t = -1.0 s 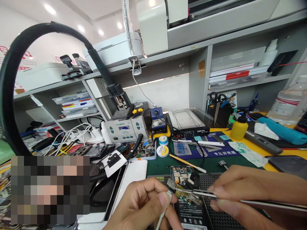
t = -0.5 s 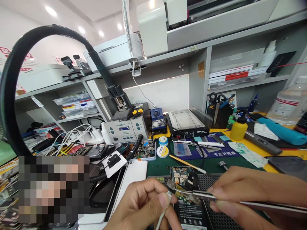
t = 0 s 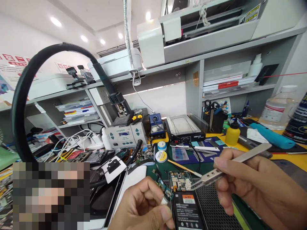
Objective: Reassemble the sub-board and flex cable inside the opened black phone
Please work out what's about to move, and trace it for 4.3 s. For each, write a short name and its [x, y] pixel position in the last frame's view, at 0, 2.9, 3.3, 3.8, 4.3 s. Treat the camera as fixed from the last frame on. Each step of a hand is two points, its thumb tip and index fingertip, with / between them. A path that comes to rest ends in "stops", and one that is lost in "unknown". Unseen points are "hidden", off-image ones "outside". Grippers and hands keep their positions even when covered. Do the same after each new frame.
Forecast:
metal tweezers: [230, 164] [215, 149] [203, 149] stops
sub-board with black flex cable: [163, 185] hidden [147, 167] [138, 162] [138, 163]
white charging cable: [165, 203] hidden [152, 181] [143, 175] [145, 177]
thin black cable: [196, 157] hidden hidden [206, 134] [195, 147]
right hand: [215, 158]/[219, 172] [201, 153]/[204, 158] [194, 165]/[189, 164] [217, 128]/[215, 130] [195, 151]/[195, 150]

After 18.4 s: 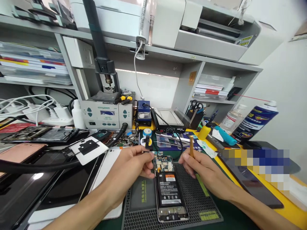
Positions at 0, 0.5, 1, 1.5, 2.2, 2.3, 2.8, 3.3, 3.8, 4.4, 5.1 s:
gold-handled craft knife: [192, 152] [172, 172] [170, 166] [172, 163] [177, 160] [178, 159] [181, 166] [180, 162] [182, 159] [189, 148] [200, 139]
left hand: [158, 151]/[152, 161] [157, 155]/[152, 166] [156, 154]/[152, 163] [157, 154]/[151, 164] [157, 158]/[154, 165] [157, 156]/[153, 165] [154, 151]/[150, 161] [157, 154]/[150, 165] [159, 156]/[154, 165] [162, 157]/[155, 170] [162, 159]/[155, 172]
right hand: [183, 154]/[180, 167] [167, 177]/[173, 185] [165, 174]/[167, 180] [167, 176]/[171, 177] [172, 165]/[172, 170] [172, 162]/[172, 168] [172, 163]/[170, 173] [172, 160]/[168, 167] [175, 160]/[173, 170] [183, 148]/[180, 156] [188, 130]/[191, 148]

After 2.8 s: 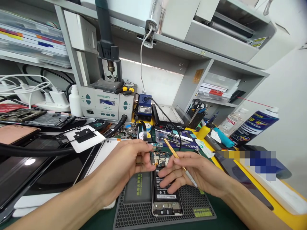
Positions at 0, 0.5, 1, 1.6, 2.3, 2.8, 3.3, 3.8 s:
sub-board with black flex cable: [156, 146] [158, 148] [160, 150] [158, 153] [158, 154] [161, 154] [166, 160] [165, 160]
gold-handled craft knife: [180, 162] [180, 159] [182, 156] [190, 145] [204, 137] [194, 148] [192, 156] [196, 160]
left hand: [155, 145]/[150, 154] [158, 148]/[149, 159] [159, 151]/[153, 159] [162, 152]/[154, 164] [163, 154]/[155, 166] [173, 160]/[158, 169] [178, 159]/[163, 171] [181, 161]/[163, 172]
right hand: [171, 158]/[169, 169] [172, 156]/[167, 163] [174, 156]/[172, 165] [183, 145]/[180, 153] [192, 127]/[193, 145] [185, 146]/[181, 161] [171, 162]/[174, 171] [176, 165]/[179, 173]

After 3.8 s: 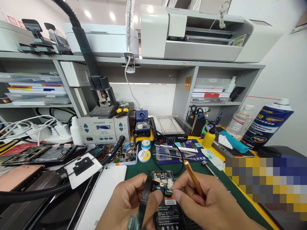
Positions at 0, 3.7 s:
left hand: [173, 191]/[157, 204] [167, 192]/[162, 211]

